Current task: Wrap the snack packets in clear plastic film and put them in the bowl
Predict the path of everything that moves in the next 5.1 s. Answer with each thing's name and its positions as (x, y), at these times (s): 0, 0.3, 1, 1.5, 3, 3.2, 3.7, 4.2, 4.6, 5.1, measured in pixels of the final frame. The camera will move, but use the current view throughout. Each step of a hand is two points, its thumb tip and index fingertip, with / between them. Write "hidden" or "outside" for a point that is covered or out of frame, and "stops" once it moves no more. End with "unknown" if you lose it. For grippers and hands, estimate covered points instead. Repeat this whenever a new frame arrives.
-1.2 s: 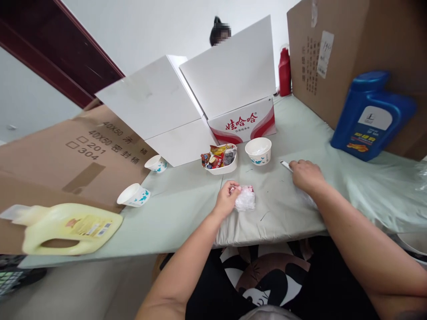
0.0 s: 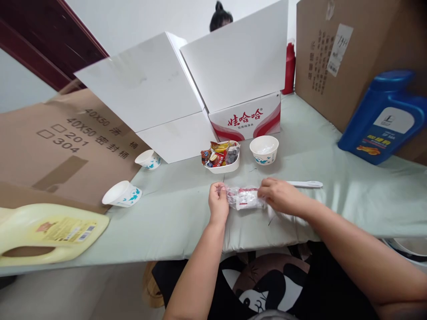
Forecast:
red and white snack packet: (247, 198) (248, 196) (249, 196) (250, 193) (215, 161) stops
clear plastic film sheet: (242, 198) (249, 196) (250, 212) (256, 214) (246, 214) (242, 217) (241, 222) (240, 215) (237, 203) (240, 200)
left hand: (223, 187)/(224, 185) (216, 188)/(217, 179) (244, 235)/(246, 239) (249, 202)/(249, 188) (205, 251)/(215, 240) (207, 246)/(212, 246) (205, 230)/(205, 237) (210, 225)/(208, 233) (204, 201)/(205, 203) (208, 202)/(210, 203)
right hand: (267, 196)/(262, 200) (285, 186)/(278, 184) (273, 223)/(278, 225) (273, 220)/(262, 187) (289, 242)/(267, 206) (289, 259)/(256, 227) (271, 218)/(271, 227) (266, 207)/(265, 208) (270, 185)/(265, 177) (274, 175)/(270, 175)

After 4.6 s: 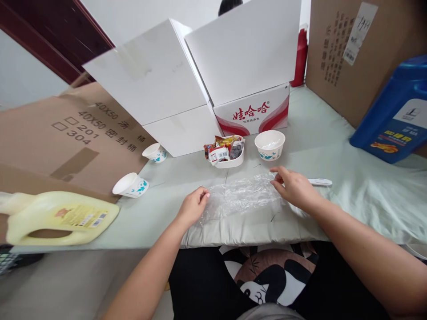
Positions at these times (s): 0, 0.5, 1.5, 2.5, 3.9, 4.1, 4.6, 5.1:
clear plastic film sheet: (240, 197) (244, 196) (250, 196) (250, 198) (241, 200) (241, 201) (243, 202) (259, 217)
left hand: (207, 194)/(208, 196) (211, 196)/(213, 197) (250, 218)/(249, 196) unknown
right hand: (274, 181)/(270, 172) (279, 171)/(275, 171) (286, 181)/(277, 177) (273, 215)/(265, 202) (276, 191)/(274, 187) (271, 190)/(271, 184) (266, 226)/(259, 199) (278, 228)/(275, 221)

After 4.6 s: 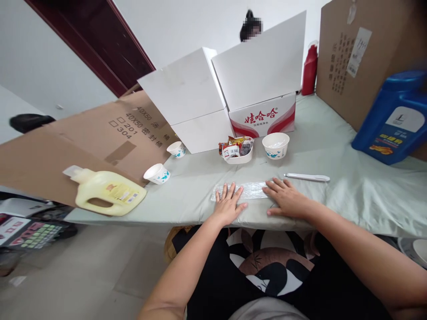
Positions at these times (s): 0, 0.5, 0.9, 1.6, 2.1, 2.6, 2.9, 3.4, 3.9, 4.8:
clear plastic film sheet: (248, 191) (260, 200) (259, 188) (266, 181) (268, 179) (270, 181) (266, 184) (265, 187) (264, 186) (260, 178)
left hand: (246, 204)/(242, 188) (273, 219)/(278, 215) (254, 195)/(256, 199) (258, 178)/(255, 185) (262, 177)/(259, 184) (268, 181)/(274, 178) (265, 183)/(268, 179) (253, 192)/(261, 196) (261, 194)/(267, 192) (252, 179)/(258, 182)
right hand: (266, 211)/(262, 190) (275, 207)/(274, 205) (274, 198)/(261, 184) (269, 196)/(260, 183) (271, 194)/(267, 190) (268, 201)/(265, 194) (274, 196)/(270, 197) (273, 178)/(270, 180) (268, 179)/(268, 179) (275, 181)/(271, 182)

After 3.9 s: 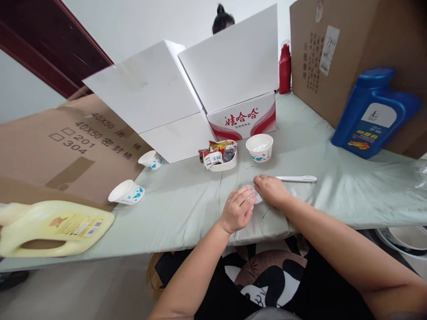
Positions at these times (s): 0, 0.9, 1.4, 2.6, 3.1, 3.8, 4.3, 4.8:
red and white snack packet: (213, 159) (213, 159) (213, 159) (213, 159) (213, 159) (267, 148) (280, 144) (316, 107)
clear plastic film sheet: (254, 194) (248, 186) hidden hidden hidden hidden hidden hidden
white bowl of snack packets: (219, 156) (219, 156) (219, 156) (219, 156) (219, 156) (268, 146) (277, 143) (299, 118)
left hand: (251, 205)/(257, 201) (240, 188)/(246, 190) (269, 143)/(264, 147) (289, 131)/(287, 129) (195, 144)/(194, 143) (248, 144)/(253, 146) (274, 158)/(263, 145) (311, 129)/(293, 120)
right hand: (256, 185)/(256, 185) (264, 187)/(260, 187) (261, 189)/(259, 188) (260, 190)/(257, 187) (258, 191)/(257, 188) (256, 192)/(256, 188) (256, 199)/(258, 190) (264, 207)/(264, 196)

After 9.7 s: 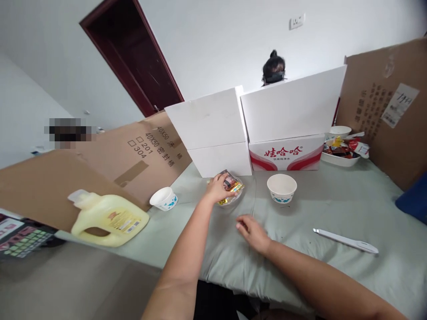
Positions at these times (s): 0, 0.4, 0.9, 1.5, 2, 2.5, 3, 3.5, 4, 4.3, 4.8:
clear plastic bowl: (229, 195) (230, 198) (211, 204) (240, 185) (262, 172) (263, 176) (270, 179) stops
bunch of assorted snack packets: (230, 187) (228, 191) (202, 214) (213, 209) (217, 205) (220, 204) stops
film-wrapped yellow and brown snack packet: hidden hidden hidden hidden hidden hidden hidden (233, 217) (277, 241) (280, 241) (299, 225)
white utility knife: (346, 241) (346, 241) (346, 241) (346, 241) (346, 241) (346, 241) (346, 241) (336, 237) (290, 235) (314, 222) (341, 225)
left hand: (235, 194)/(227, 173) (233, 202)/(221, 181) (211, 224)/(185, 213) (219, 223)/(204, 207) (222, 225)/(210, 211) (222, 224)/(211, 210) (218, 223)/(211, 210) (222, 220)/(226, 213) (272, 215)/(270, 219) (275, 237)/(277, 223) (258, 211)/(257, 213)
right hand: (237, 225)/(236, 223) (240, 188)/(238, 196) (215, 213)/(221, 197) (241, 190)/(249, 173) (264, 177)/(277, 164) (274, 174)/(279, 172) (293, 193)/(296, 203) (345, 241)/(336, 234) (302, 231)/(292, 230) (318, 220)/(312, 221) (300, 216)/(295, 215)

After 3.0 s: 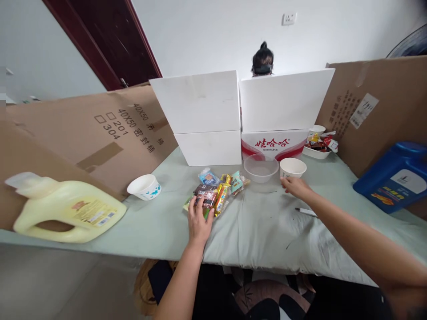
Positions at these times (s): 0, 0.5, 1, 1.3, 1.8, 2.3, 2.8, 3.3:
film-wrapped yellow and brown snack packet: hidden (229, 200) (267, 220) (272, 219) (288, 205) (273, 203) (272, 200) (272, 198)
white utility knife: (307, 212) (314, 213) (284, 211) (299, 201) (320, 201) stops
left hand: (212, 208)/(204, 196) (220, 203)/(222, 197) (263, 198)/(261, 202) (268, 215)/(268, 205) (252, 195)/(251, 196) (261, 200)/(262, 198) (245, 191)/(245, 189) (259, 200)/(263, 199)
right hand: (281, 179)/(282, 188) (319, 215)/(313, 211) (291, 208)/(282, 209) (300, 201)/(295, 202) (288, 197)/(284, 197) (293, 192)/(289, 192) (303, 190)/(299, 189) (291, 200)/(286, 201)

